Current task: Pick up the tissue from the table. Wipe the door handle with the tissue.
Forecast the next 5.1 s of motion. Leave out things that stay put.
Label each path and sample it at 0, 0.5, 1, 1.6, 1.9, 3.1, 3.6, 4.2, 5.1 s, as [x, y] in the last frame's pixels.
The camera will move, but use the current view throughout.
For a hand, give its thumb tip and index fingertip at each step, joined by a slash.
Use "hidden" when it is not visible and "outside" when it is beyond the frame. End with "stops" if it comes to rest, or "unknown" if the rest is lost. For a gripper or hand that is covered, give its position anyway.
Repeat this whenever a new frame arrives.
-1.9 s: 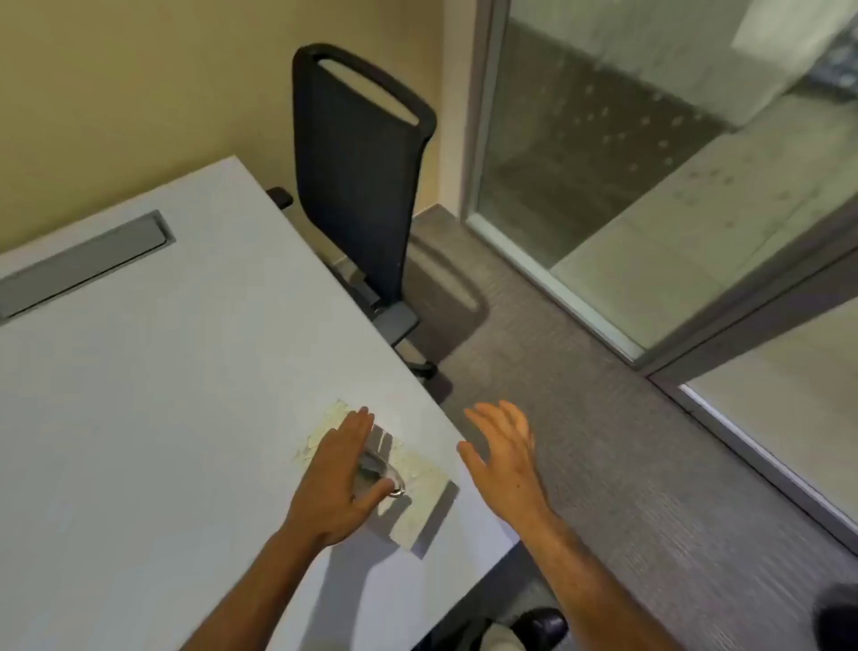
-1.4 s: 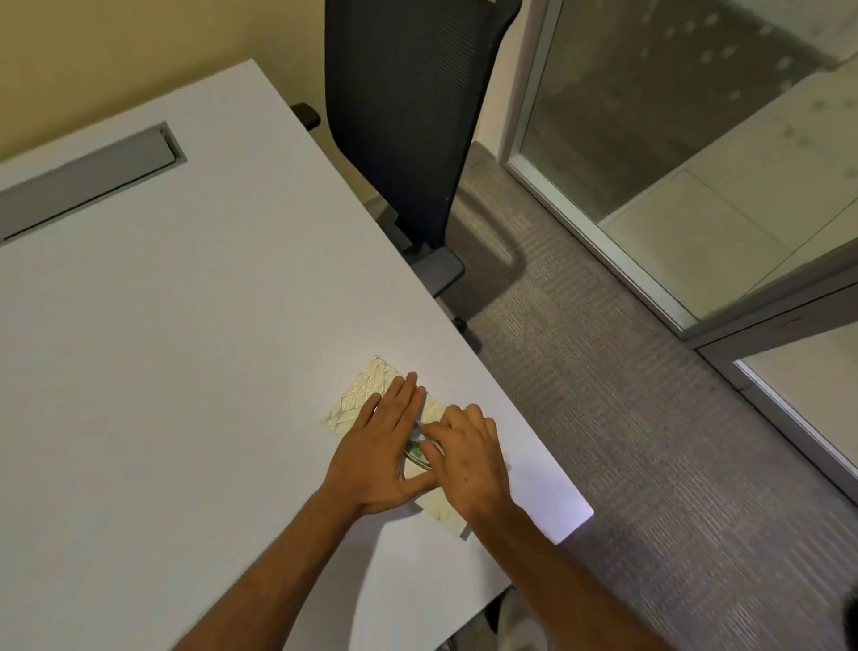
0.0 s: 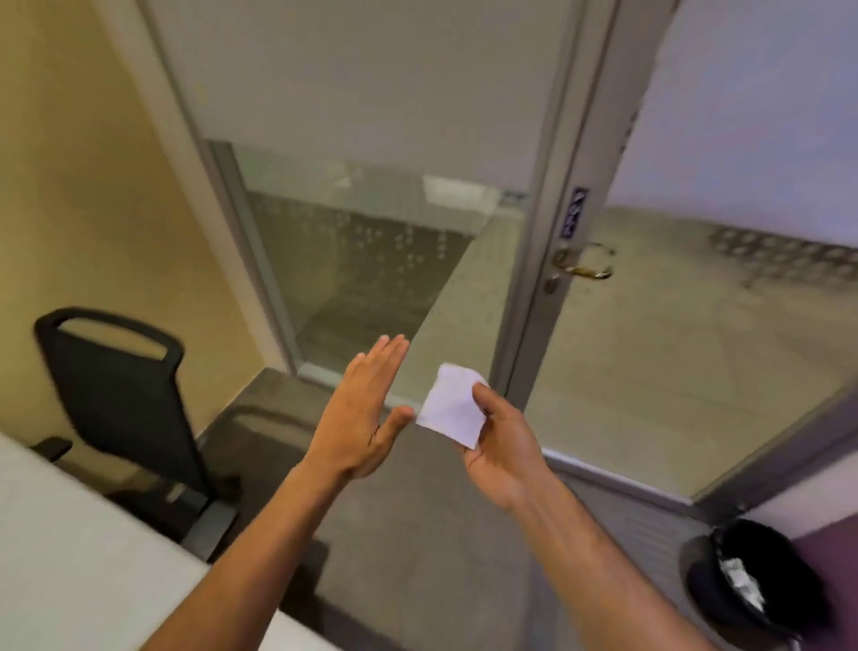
white paper tissue: [453, 404] [655, 280] [657, 269] [620, 268] [606, 268] [578, 267] [616, 257] [569, 265] [616, 267]
left hand: [417, 399]/[403, 345] [604, 267]/[599, 231] [610, 203]/[624, 178] [605, 183]/[641, 170] [609, 187]/[636, 177] [611, 178]/[641, 169] stops
right hand: [467, 393]/[448, 383] [657, 282]/[657, 272] [658, 274]/[657, 263] [611, 252]/[604, 265] [621, 270]/[613, 270] [599, 286]/[586, 272] [616, 252]/[617, 263] [566, 262]/[559, 261] [619, 266]/[617, 262]

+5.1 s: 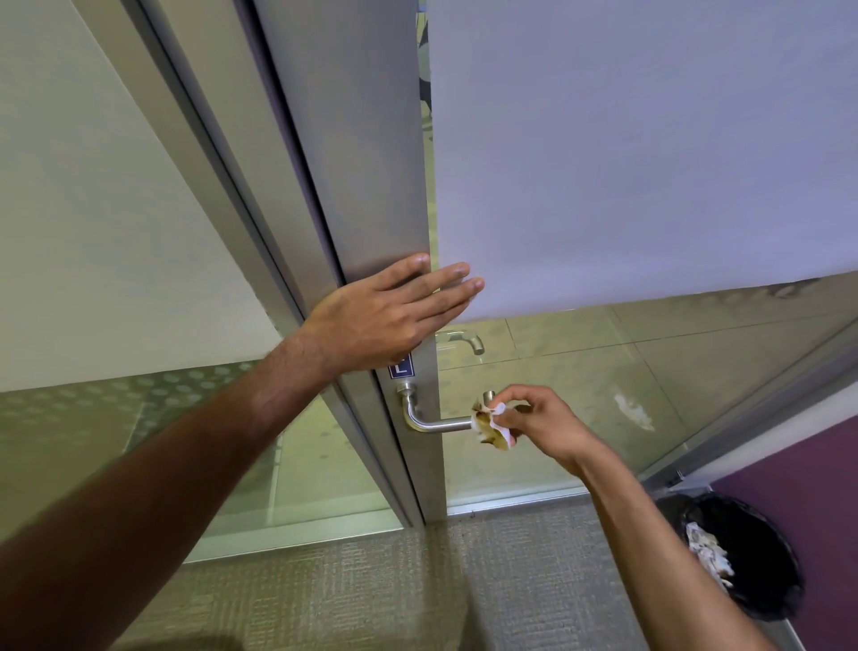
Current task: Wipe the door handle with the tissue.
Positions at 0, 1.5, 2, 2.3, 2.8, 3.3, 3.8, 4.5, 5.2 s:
white paper tissue: [493, 424] [475, 386] [482, 391] [487, 394] [435, 448] [408, 418] [500, 398] [424, 403] [474, 406]
right hand: [495, 416]/[491, 417] [483, 393]/[472, 382] [451, 441]/[444, 433] [499, 389]/[485, 388] [431, 446]/[420, 437] [402, 428]/[394, 415] [513, 395]/[502, 390] [433, 409]/[427, 409] [486, 413]/[480, 417]

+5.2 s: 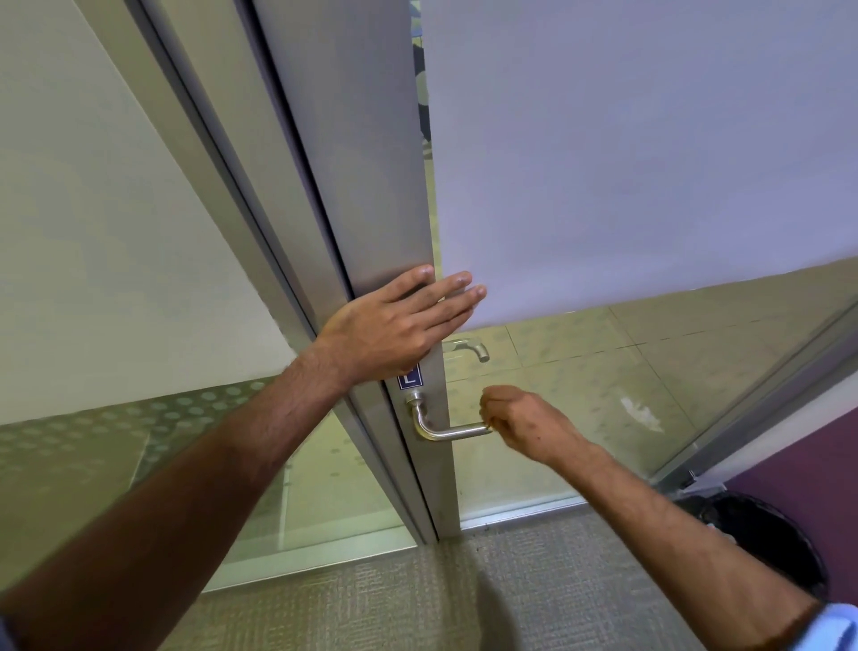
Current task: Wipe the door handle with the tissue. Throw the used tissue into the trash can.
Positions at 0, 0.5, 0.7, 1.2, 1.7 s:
white paper tissue: [483, 412] [515, 413] [553, 427] [761, 443] outside
left hand: [432, 313]/[473, 284] [428, 315]/[470, 285] [422, 323]/[465, 293] [680, 432]/[691, 356] [846, 482]/[833, 426]
right hand: [495, 417]/[489, 422] [521, 424]/[512, 419] [560, 440]/[547, 427] [764, 457]/[772, 437] outside

